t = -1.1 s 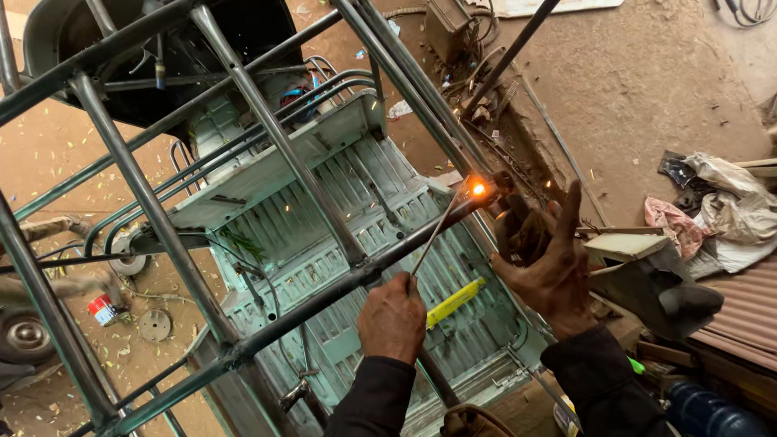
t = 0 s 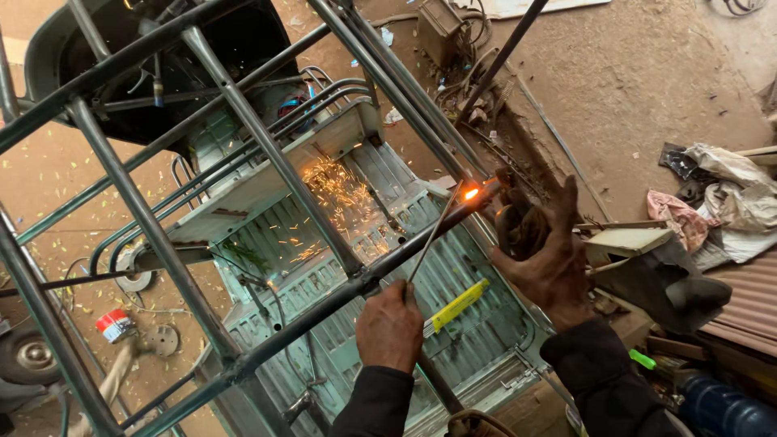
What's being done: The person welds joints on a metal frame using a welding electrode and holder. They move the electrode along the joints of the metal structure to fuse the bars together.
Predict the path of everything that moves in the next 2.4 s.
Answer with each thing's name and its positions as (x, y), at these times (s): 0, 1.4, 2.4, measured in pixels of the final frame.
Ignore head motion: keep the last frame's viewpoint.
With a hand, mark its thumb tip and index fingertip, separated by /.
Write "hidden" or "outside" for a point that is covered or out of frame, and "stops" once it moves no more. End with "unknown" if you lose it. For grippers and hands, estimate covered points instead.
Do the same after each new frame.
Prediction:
thin metal welding rod: (433, 233) (432, 235) (413, 241)
dark welding holder: (520, 223) (519, 222) (564, 240)
left hand: (409, 285)/(406, 287) (407, 288)/(404, 289) (392, 285)/(388, 289)
right hand: (495, 249)/(580, 176) (496, 247)/(579, 175) (534, 263)/(605, 211)

